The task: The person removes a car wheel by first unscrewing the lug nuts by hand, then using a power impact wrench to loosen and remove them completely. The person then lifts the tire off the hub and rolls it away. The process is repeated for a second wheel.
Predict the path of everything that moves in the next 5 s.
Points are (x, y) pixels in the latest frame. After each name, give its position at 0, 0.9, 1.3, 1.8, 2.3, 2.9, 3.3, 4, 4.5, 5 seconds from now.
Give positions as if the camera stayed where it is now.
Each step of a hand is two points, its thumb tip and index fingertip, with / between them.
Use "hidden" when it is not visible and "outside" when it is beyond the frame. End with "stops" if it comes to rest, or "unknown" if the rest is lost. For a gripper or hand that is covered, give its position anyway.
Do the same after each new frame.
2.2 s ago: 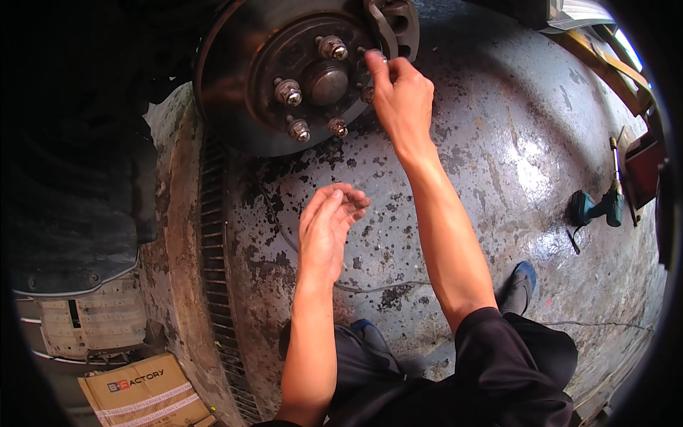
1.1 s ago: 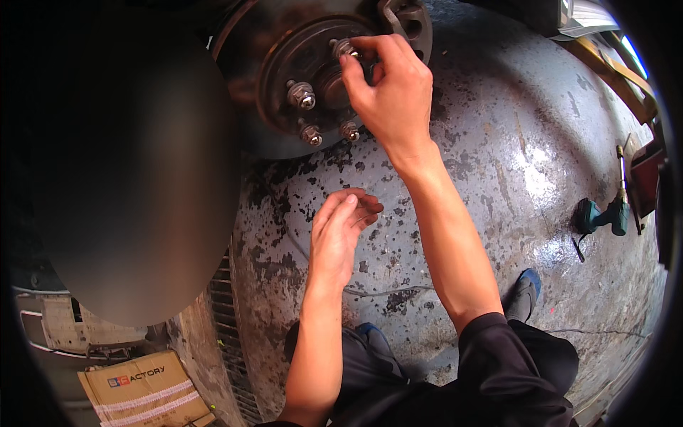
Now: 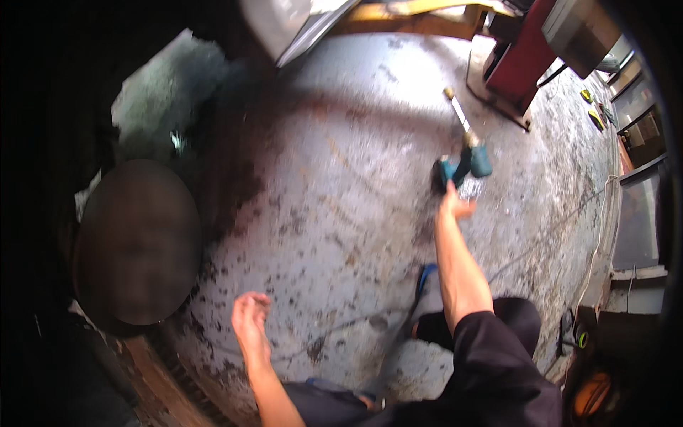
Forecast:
teal cordless impact wrench: (472, 158) hidden hidden hidden (586, 10) outside outside outside stops
left hand: (243, 308)/(249, 303) (515, 163)/(497, 175) (611, 100)/(606, 103) (563, 38)/(561, 43) outside outside outside outside stops

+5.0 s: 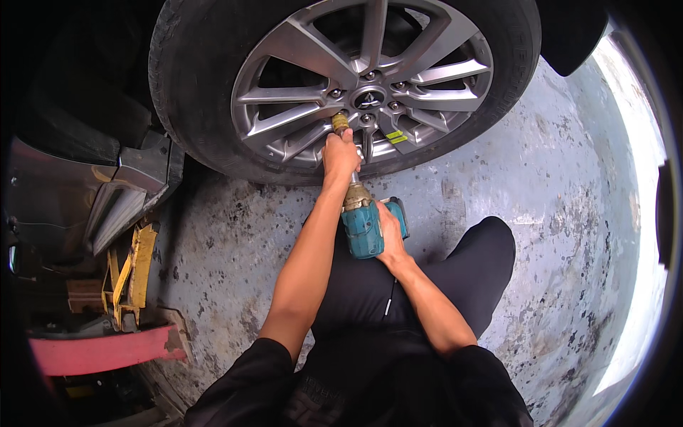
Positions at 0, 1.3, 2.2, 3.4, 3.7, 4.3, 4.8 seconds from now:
teal cordless impact wrench: (362, 219) (362, 215) (394, 246) (394, 211) (387, 209) (385, 213) (406, 255)
chrome lug nut: hidden hidden (354, 229) (361, 246) stops
chrome lug nut: (366, 118) (366, 118) (366, 118) hidden hidden hidden (362, 140)
left hand: (349, 130)/(348, 142) (357, 125)/(354, 137) (375, 228)/(369, 229) (385, 137)/(377, 144) (380, 131)/(370, 140) (380, 122)/(376, 134) (355, 134)/(365, 143)
right hand: (358, 224)/(364, 202) (357, 217)/(363, 206) (385, 245)/(388, 233) (386, 217)/(388, 198) (367, 216)/(369, 205) (380, 214)/(384, 205) (401, 251)/(403, 235)

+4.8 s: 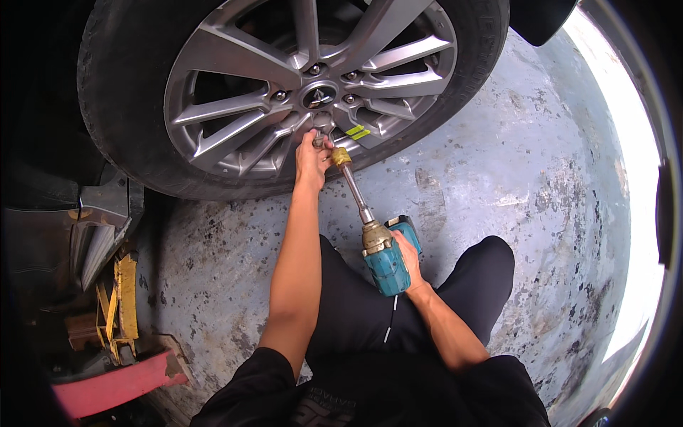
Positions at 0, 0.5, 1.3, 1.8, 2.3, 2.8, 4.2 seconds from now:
teal cordless impact wrench: (384, 256) (388, 203) (384, 205) (407, 249) (400, 208) (396, 189) (390, 239)
chrome lug nut: (318, 140) hidden hidden (352, 248) stops
chrome lug nut: (350, 99) hidden hidden (356, 133) hidden hidden (336, 229)
left hand: (314, 133)/(327, 141) (362, 235)/(360, 234) (336, 103)/(358, 107) (346, 122)/(355, 128) (363, 231)/(362, 230) (349, 95)/(359, 105) (370, 223)/(361, 226)
right hand: (378, 253)/(378, 235) (380, 208)/(383, 190) (375, 206)/(378, 193) (396, 250)/(396, 232) (388, 212)/(388, 197) (363, 203)/(367, 183) (378, 232)/(381, 211)

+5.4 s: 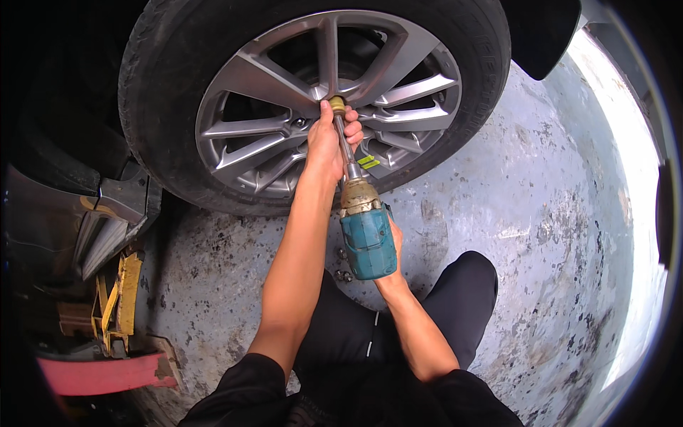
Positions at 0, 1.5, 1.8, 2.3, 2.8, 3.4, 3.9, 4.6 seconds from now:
teal cordless impact wrench: (366, 226) (330, 236) (308, 227) (315, 237) (321, 240) (362, 284) (513, 262) (484, 293)
left hand: (320, 99)/(348, 109) (295, 160)/(310, 164) (308, 135)/(310, 142) (296, 126)/(319, 135) (288, 128)/(318, 130) (289, 125)/(311, 121) (291, 125)/(303, 125) (289, 128)/(302, 126)
right hand: (353, 228)/(357, 211) (326, 241)/(327, 230) (314, 238)/(310, 228) (327, 240)/(322, 230) (325, 237)/(328, 220) (358, 265)/(361, 249) (505, 251)/(517, 234) (490, 302)/(493, 290)

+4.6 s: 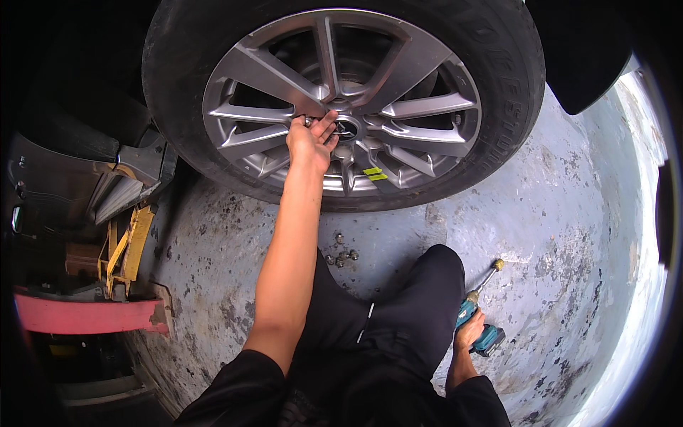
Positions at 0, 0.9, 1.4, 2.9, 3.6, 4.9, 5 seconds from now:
teal cordless impact wrench: (468, 310) (442, 296) stops
chrome lug nut: (307, 122) (314, 122) (315, 120) (313, 157) (347, 259) hidden hidden
left hand: (301, 116)/(315, 116) (308, 122)/(321, 124) (319, 119)/(326, 124) (307, 161)/(321, 170) (359, 269)/(351, 266) outside outside
right hand: (473, 319)/(479, 308) (406, 127)/(393, 135) (409, 125)/(395, 139) (411, 121)/(399, 136) (412, 125)/(403, 135) (399, 132)/(392, 149) (399, 133)/(391, 149)

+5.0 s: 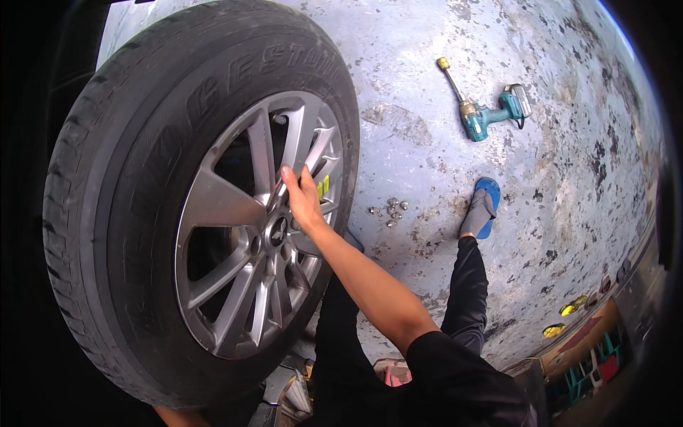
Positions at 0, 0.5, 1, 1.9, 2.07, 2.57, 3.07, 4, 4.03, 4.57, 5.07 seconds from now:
teal cordless impact wrench: (477, 120) (477, 120) (477, 120) (543, 250) (525, 273) (517, 283) (523, 280) stops
car wheel with silver alloy rim: (254, 224) (252, 219) (233, 227) (239, 217) (239, 219) (237, 222) (242, 228) (250, 225) (248, 227) (246, 221) (265, 214)
left hand: (111, 318)/(122, 304) (281, 348)/(254, 308) (294, 252)/(269, 216) (287, 244)/(266, 209) (284, 244)/(263, 209) (286, 246)/(265, 209) (297, 246)/(274, 213) (80, 352)/(81, 337) (84, 344)/(87, 331) (98, 322)/(106, 298) (103, 332)/(109, 293)
right hand: (284, 169)/(298, 166) (270, 177)/(278, 174) (395, 128)/(413, 111) (547, 250)/(542, 237) (532, 278)/(533, 264) (528, 287)/(527, 275) (456, 228)/(452, 217) (307, 198)/(313, 206) (307, 199)/(314, 207) (308, 198)/(313, 205) (335, 202)/(326, 207)

